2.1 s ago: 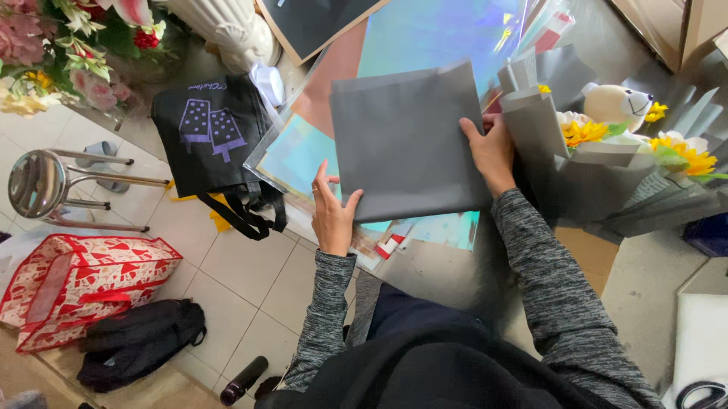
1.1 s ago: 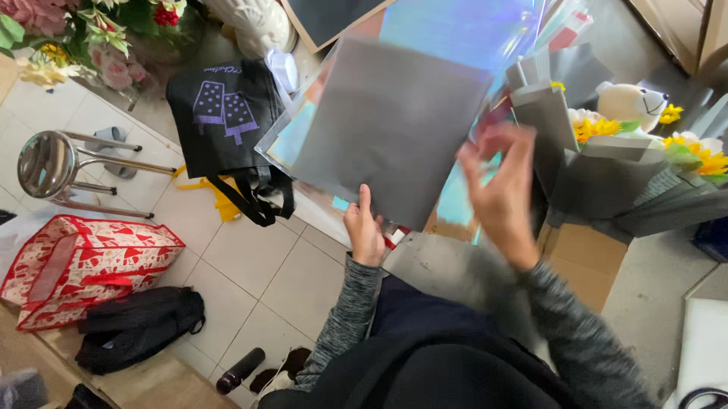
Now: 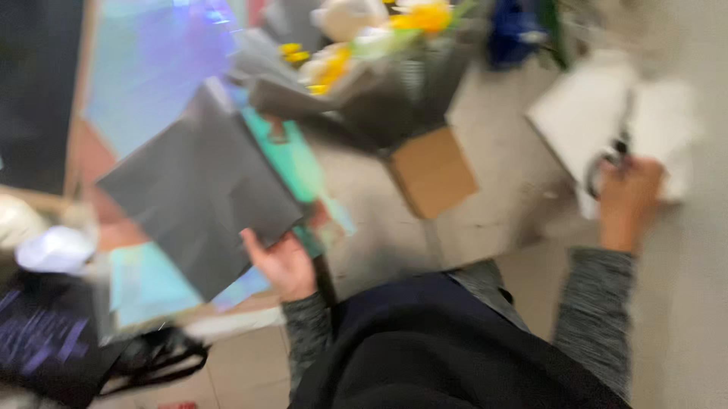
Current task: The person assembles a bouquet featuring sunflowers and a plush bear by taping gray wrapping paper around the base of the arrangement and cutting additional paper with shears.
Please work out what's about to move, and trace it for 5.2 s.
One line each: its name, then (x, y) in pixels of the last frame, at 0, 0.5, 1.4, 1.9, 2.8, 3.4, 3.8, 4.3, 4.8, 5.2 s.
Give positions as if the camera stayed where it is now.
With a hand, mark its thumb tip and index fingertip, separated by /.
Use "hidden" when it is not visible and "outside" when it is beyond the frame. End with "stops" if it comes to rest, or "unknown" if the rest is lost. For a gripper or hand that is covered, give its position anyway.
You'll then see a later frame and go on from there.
gray wrapping paper sheet: (202, 191) (301, 117) (291, 134) (293, 137) (299, 141) (308, 149) (302, 176) (283, 185) (314, 176) (322, 163)
black and white scissors: (618, 153) (550, 172) (398, 213) (385, 213) (372, 209) (389, 186) (344, 137) (348, 109) (300, 139) (300, 139)
left hand: (251, 236)/(253, 218) (323, 165)/(336, 154) (319, 176)/(332, 166) (328, 179)/(338, 170) (339, 182)/(352, 177) (341, 188)/(356, 200) (336, 228)/(352, 218) (302, 228)/(321, 224) (289, 242)/(305, 226) (286, 247)/(274, 232)

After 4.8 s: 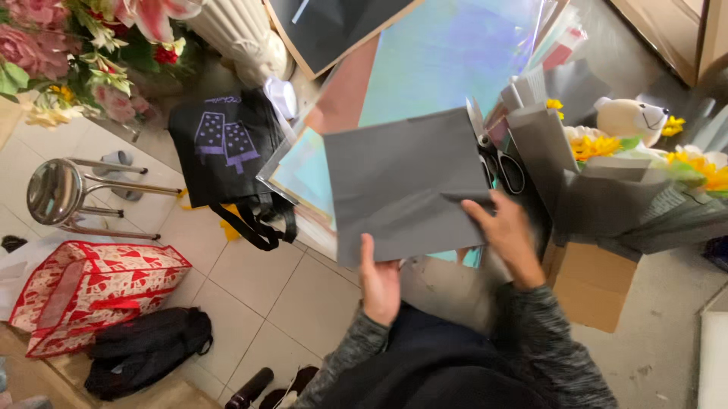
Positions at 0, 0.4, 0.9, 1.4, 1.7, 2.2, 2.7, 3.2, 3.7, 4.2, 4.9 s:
gray wrapping paper sheet: (407, 185) (417, 177) (417, 174) (401, 186) (403, 186) (404, 192) (408, 192) (407, 195) (429, 155) (424, 170) (413, 164)
left hand: (368, 232)/(382, 225) (355, 236)/(346, 219) (364, 236)/(361, 222) (380, 238)/(383, 230) (385, 236)/(381, 229) (380, 237)/(378, 229) (380, 238)/(373, 220) (378, 233)/(366, 217) (374, 184)/(384, 178) (367, 186)/(375, 167) (383, 215)/(404, 204)
right hand: (465, 205)/(475, 204) (487, 191)/(503, 183) (483, 191)/(497, 169) (388, 243)/(388, 212) (386, 253)/(389, 218) (423, 225)/(449, 197) (422, 226)/(439, 206) (422, 232)/(437, 208) (433, 207)/(452, 170) (424, 220)/(433, 198) (414, 202)/(430, 187)

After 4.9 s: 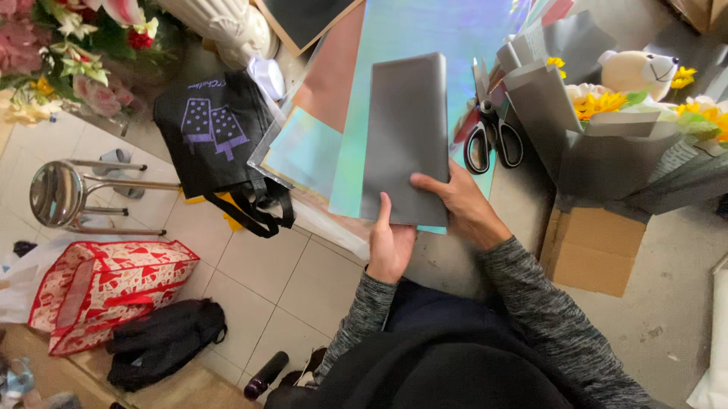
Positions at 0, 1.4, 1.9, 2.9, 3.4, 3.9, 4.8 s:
gray wrapping paper sheet: (407, 139) (391, 128) (389, 132) (392, 138) (402, 179) (364, 133) (365, 124)
gray wrapping paper piece: hidden hidden hidden hidden hidden (415, 126) (444, 139)
gray wrapping paper piece: hidden hidden hidden hidden hidden (364, 92) (379, 143)
black and white scissors: (488, 116) (471, 200) (467, 205) (456, 187) (452, 117) outside (713, 292)
left hand: (379, 194)/(401, 182) (386, 179)/(405, 173) (392, 187)/(407, 181) (397, 205)/(406, 202) (394, 243)/(395, 230) (360, 172)/(356, 194) (362, 158)/(351, 131)
right hand: (410, 179)/(426, 162) (509, 220)/(441, 235) (503, 226)/(453, 245) (487, 190)/(438, 212) (475, 122)/(443, 141) (695, 287)/(721, 293) (622, 271)/(684, 247)

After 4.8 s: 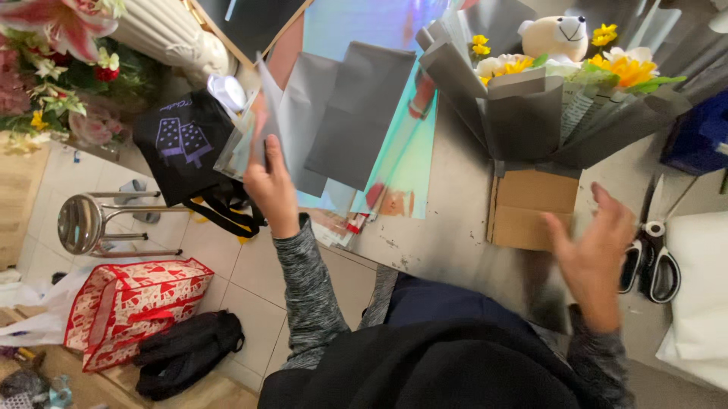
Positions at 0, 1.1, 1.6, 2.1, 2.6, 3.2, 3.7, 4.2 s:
gray wrapping paper sheet: (271, 114) (414, 205) (478, 189) (682, 138) (647, 124) (596, 108) (547, 113) (563, 147)
sunflower and plush bear bouquet: (544, 111) (588, 103) (585, 40) outside outside outside outside outside
left hand: (271, 143)/(262, 122) (410, 280)/(419, 264) (478, 157)/(483, 155) (659, 186)/(686, 95) (684, 173)/(627, 63) (653, 167)/(584, 59) (661, 177)/(598, 96) (699, 195)/(653, 97)
right hand: (547, 224)/(601, 193) (539, 219)/(616, 178) (559, 243)/(605, 168) (699, 189)/(688, 106) (618, 182)/(614, 106) (597, 201)/(699, 90) (666, 182)/outside (650, 157)/(703, 68)

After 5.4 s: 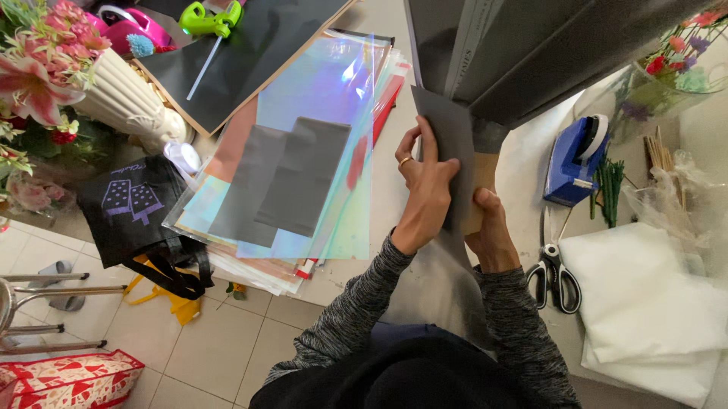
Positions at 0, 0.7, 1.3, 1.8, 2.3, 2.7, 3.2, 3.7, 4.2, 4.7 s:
gray wrapping paper sheet: (453, 153) (448, 161) (460, 159) (453, 158) (448, 158) (428, 141) (409, 132) (392, 150) (394, 144) (391, 138)
sunflower and plush bear bouquet: (529, 57) (530, 79) (542, 89) (534, 99) (521, 94) (496, 74) (479, 67) (497, 68) (501, 68) (438, 62)
left hand: (455, 163)/(420, 120) (478, 163)/(429, 116) (487, 162)/(453, 119) (488, 167)/(469, 133) (485, 168)/(457, 135) (452, 155)/(436, 140) (430, 145)/(381, 106) (439, 154)/(369, 120) (443, 153)/(370, 113) (430, 154)/(348, 116)
right hand: (477, 196)/(467, 160) (478, 193)/(480, 153) (484, 196)/(492, 153) (478, 195)/(504, 150) (483, 198)/(492, 143) (441, 176)/(447, 166) (418, 138)/(437, 140) (363, 83)/(387, 98) (395, 79)/(405, 103) (458, 147)/(466, 146)

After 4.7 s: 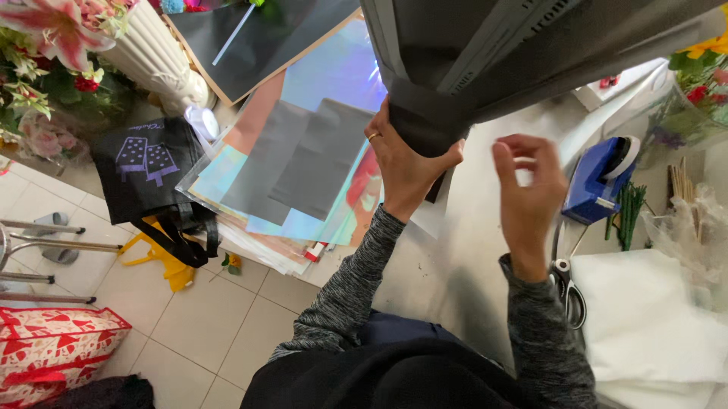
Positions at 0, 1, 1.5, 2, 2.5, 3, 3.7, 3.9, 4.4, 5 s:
gray wrapping paper sheet: (427, 127) (487, 149) (472, 127) (481, 151) (476, 152) (488, 131) (485, 138) (487, 135) (470, 134) (461, 145)
sunflower and plush bear bouquet: (489, 55) (572, 76) (542, 57) (580, 86) (552, 98) (560, 60) (564, 60) (567, 57) (539, 55) (531, 61)
left hand: (464, 150)/(385, 99) (517, 190)/(456, 105) (509, 164)/(424, 84) (510, 198)/(458, 100) (498, 178)/(463, 99) (523, 161)/(449, 91) (527, 167)/(447, 95) (523, 166)/(445, 92) (502, 156)/(423, 91) (501, 179)/(419, 99)
right hand: (499, 145)/(506, 145) (525, 183)/(516, 142) (524, 160)/(514, 135) (508, 186)/(511, 148) (506, 172)/(523, 124) (516, 163)/(548, 142) (540, 151)/(537, 152) (544, 152)/(536, 149) (504, 149)/(517, 151) (506, 155)/(518, 157)

